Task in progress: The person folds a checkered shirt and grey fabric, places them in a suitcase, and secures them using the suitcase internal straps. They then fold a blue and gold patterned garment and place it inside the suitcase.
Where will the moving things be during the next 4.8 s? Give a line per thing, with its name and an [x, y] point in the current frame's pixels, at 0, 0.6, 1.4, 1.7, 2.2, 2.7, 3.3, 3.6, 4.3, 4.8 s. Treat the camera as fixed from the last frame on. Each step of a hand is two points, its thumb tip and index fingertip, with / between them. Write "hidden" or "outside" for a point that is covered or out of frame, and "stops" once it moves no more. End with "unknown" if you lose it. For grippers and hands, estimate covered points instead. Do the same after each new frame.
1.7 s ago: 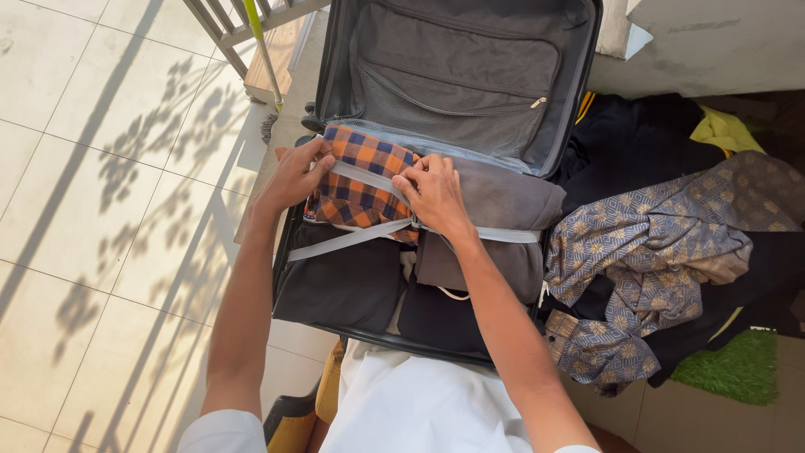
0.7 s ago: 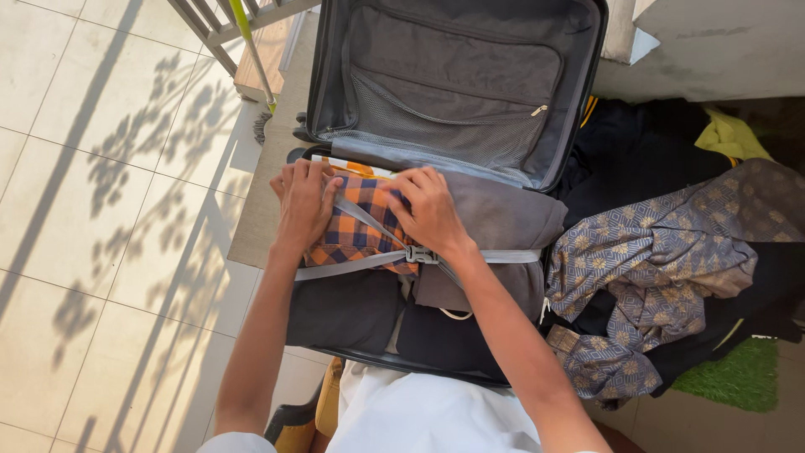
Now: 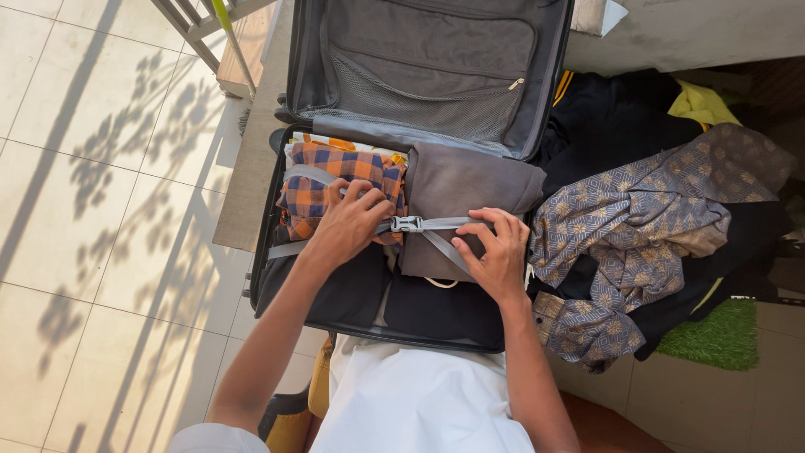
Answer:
left hand: [386, 225]/[389, 212] [370, 234]/[367, 218] [305, 256]/[292, 248] [306, 257]/[292, 251] [306, 257]/[292, 249] [302, 260]/[299, 252] [286, 270]/[284, 262] [284, 265]/[284, 259] [288, 266]/[283, 254] [272, 270]/[270, 268]
right hand: [454, 240]/[462, 233] [455, 262]/[465, 248] [516, 317]/[523, 307] [504, 350]/[504, 356] [517, 384]/[520, 384] [528, 339]/[532, 333] [496, 300]/[509, 295] [492, 303]/[510, 303] [491, 306]/[499, 303] [496, 323]/[503, 321]

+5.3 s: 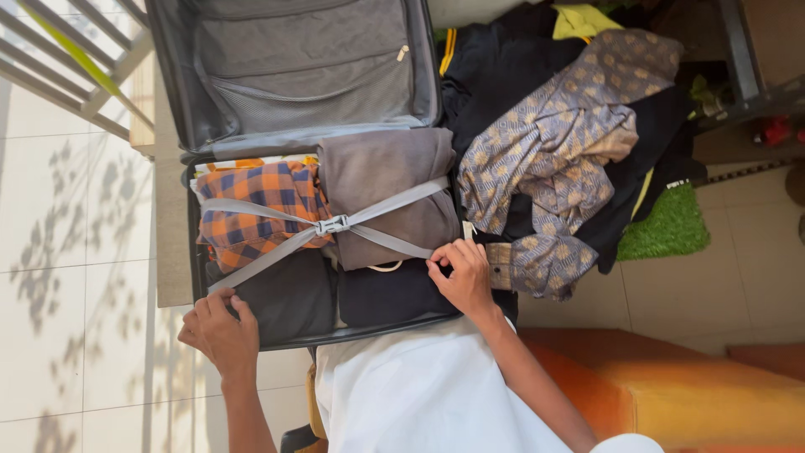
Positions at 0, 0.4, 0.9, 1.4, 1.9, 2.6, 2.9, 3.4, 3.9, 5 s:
blue and gold patterned shirt: [553, 154] [553, 154] [548, 147] [565, 158] [566, 194] [377, 236] [376, 236] [390, 226] [390, 218] [602, 157]
grey buckled suitcase straps: [332, 225] [243, 203] stops
left hand: [236, 298]/[232, 296] [381, 270]/[378, 259] [439, 271]/[441, 254] [435, 269]/[438, 258] [479, 317]/[468, 253] [276, 248]/[290, 247] [264, 259]/[254, 260] [351, 226]/[324, 200] [501, 230]/[497, 214] [532, 185]/[575, 138]
right hand: [429, 261]/[437, 260] [497, 241]/[500, 233] [510, 183]/[549, 145] [596, 165]/[605, 158] [606, 214]/[626, 168] [465, 250]/[478, 214] [469, 248]/[475, 237] [442, 284]/[456, 282] [492, 246]/[481, 248] [713, 147]/[697, 151]

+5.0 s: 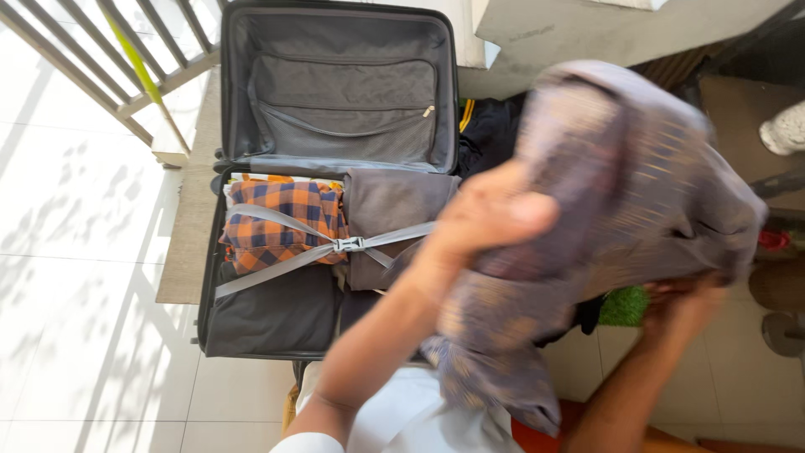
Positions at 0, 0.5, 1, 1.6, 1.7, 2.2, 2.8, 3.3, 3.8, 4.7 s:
blue and gold patterned shirt: [597, 214] [467, 277] [418, 320] [411, 312] [416, 286] [415, 277] [395, 273] [396, 275] [400, 284] [400, 236]
left hand: [541, 227]/[577, 194] [269, 304]/[288, 265] [280, 310]/[273, 299] [287, 286]/[280, 287] [293, 250]/[286, 249] [313, 240]/[300, 236] [274, 260]/[273, 261] [283, 273]/[273, 279] [264, 276]/[259, 283] [166, 187]/[168, 194]
right hand: [693, 219]/[680, 222] [715, 206]/[720, 211] [576, 236]/[590, 222] [634, 134]/[641, 132] [682, 83]/[699, 81] [521, 219]/[543, 191] [482, 77]/[486, 58] [536, 279]/[547, 259] [604, 289]/[611, 283] [634, 198]/[635, 197]

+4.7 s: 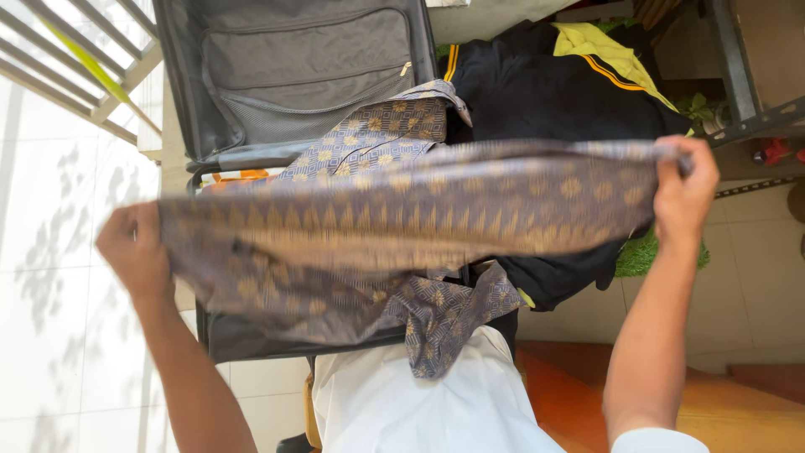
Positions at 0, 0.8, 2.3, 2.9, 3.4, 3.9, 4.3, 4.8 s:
blue and gold patterned shirt: [402, 226] [400, 200] [413, 191] [415, 205] [417, 218] [404, 218] [414, 217] [400, 216]
left hand: [155, 203]/[159, 209] [239, 255]/[220, 247] [320, 227]/[302, 210] [320, 229]/[301, 211] [351, 281]/[340, 259] [331, 312]/[330, 291] [270, 304]/[263, 291] [192, 288]/[198, 277]
right hand: [662, 155]/[663, 154] [484, 314]/[491, 297] [549, 217]/[537, 202] [589, 284]/[581, 264] [588, 332]/[592, 339] [520, 332]/[534, 320] [606, 399]/[612, 388] [664, 259]/[694, 233]

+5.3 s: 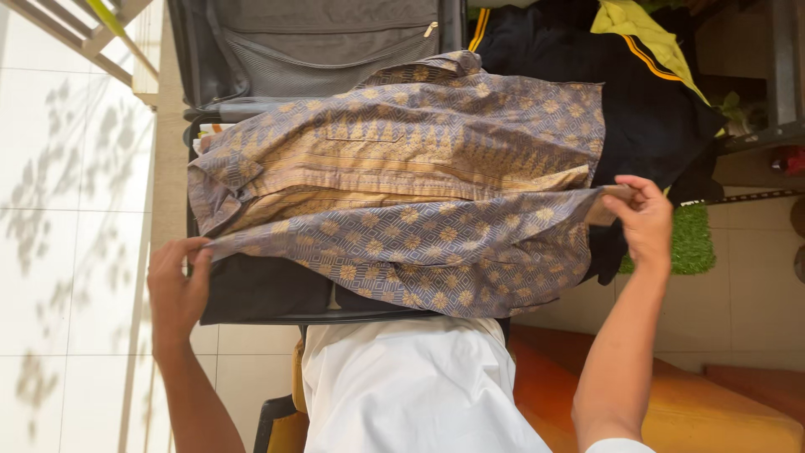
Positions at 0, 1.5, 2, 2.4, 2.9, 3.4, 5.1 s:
left hand: [206, 249]/[203, 239] [222, 271]/[196, 262] [314, 280]/[292, 249] [314, 308]/[301, 289] [297, 335]/[298, 297] [348, 331]/[362, 319] [356, 152]/[349, 130]
right hand: [608, 198]/[619, 185] [608, 197]/[617, 194] [669, 159]/[662, 158] [731, 235]/[713, 219] [729, 445]/[737, 445] [734, 241]/[734, 226] outside

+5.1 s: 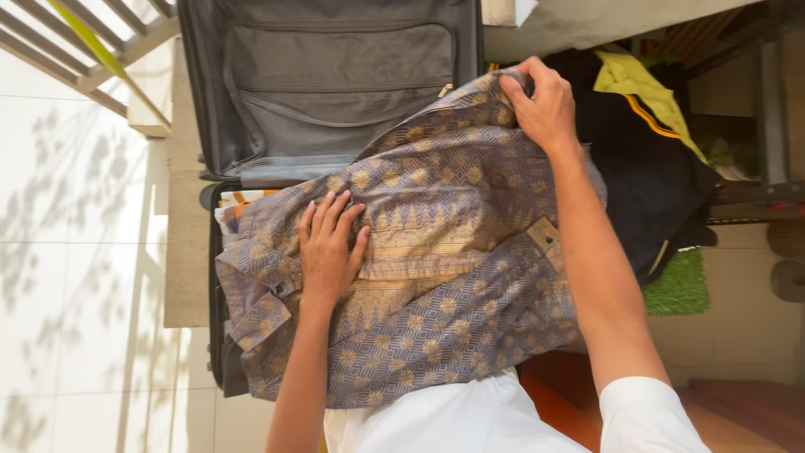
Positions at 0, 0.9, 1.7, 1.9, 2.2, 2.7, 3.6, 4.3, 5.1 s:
blue and gold patterned shirt: [409, 258] [413, 274] [402, 274] [400, 275] [404, 266] [405, 259] [401, 263] [402, 264] [407, 267]
left hand: [366, 232]/[358, 211] [353, 168]/[352, 149] [322, 145]/[324, 147] [312, 155]/[319, 152] [297, 169]/[310, 151] [288, 155]/[309, 141] [287, 136]/[302, 132] [266, 204]/[263, 193] [282, 391]/[271, 389]

